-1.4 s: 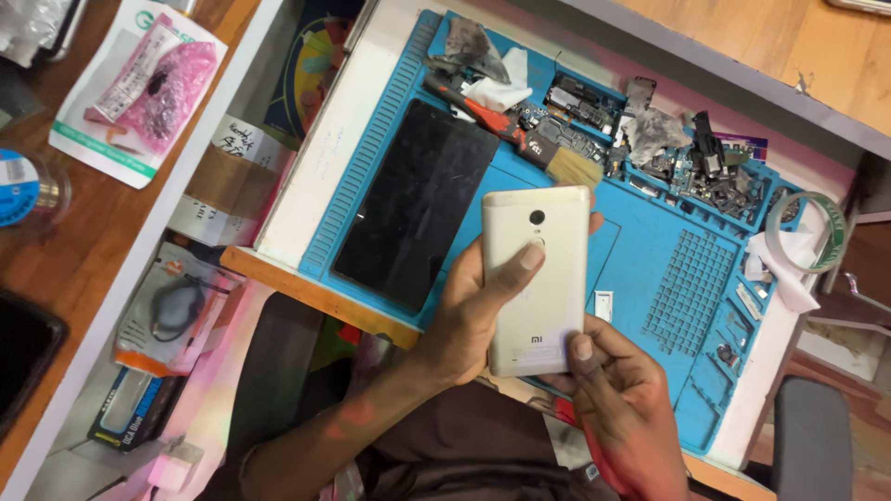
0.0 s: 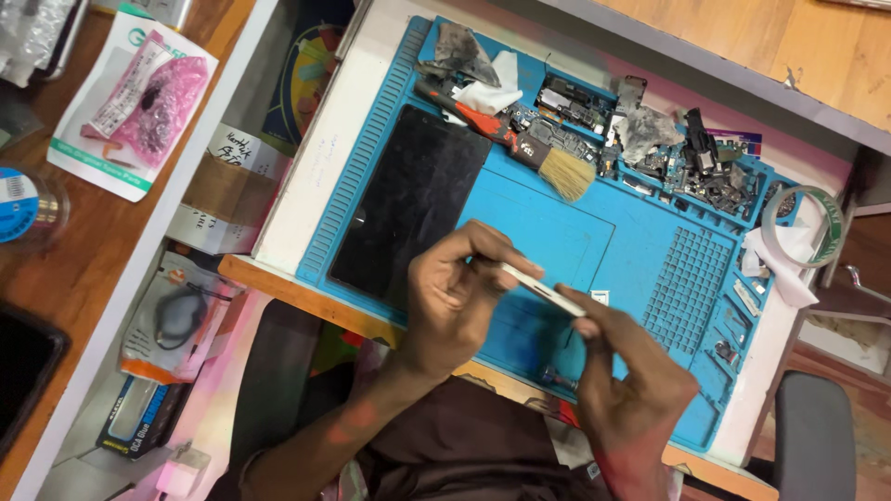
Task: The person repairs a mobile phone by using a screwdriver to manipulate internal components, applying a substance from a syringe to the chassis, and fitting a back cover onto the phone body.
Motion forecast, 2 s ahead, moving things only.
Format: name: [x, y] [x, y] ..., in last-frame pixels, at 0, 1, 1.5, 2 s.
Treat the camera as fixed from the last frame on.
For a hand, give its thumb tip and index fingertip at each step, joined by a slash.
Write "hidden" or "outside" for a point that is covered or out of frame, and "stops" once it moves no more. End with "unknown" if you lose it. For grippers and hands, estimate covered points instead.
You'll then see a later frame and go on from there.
gold Mi smartphone: [543, 291] [585, 301] [554, 294] [552, 312]
left hand: [517, 275]/[521, 277] [515, 251]/[530, 247] [498, 264]/[522, 265] [508, 293]/[533, 289]
right hand: [583, 316]/[576, 293] [645, 340]/[630, 309] [595, 329]/[602, 292] [605, 293]/[597, 293]

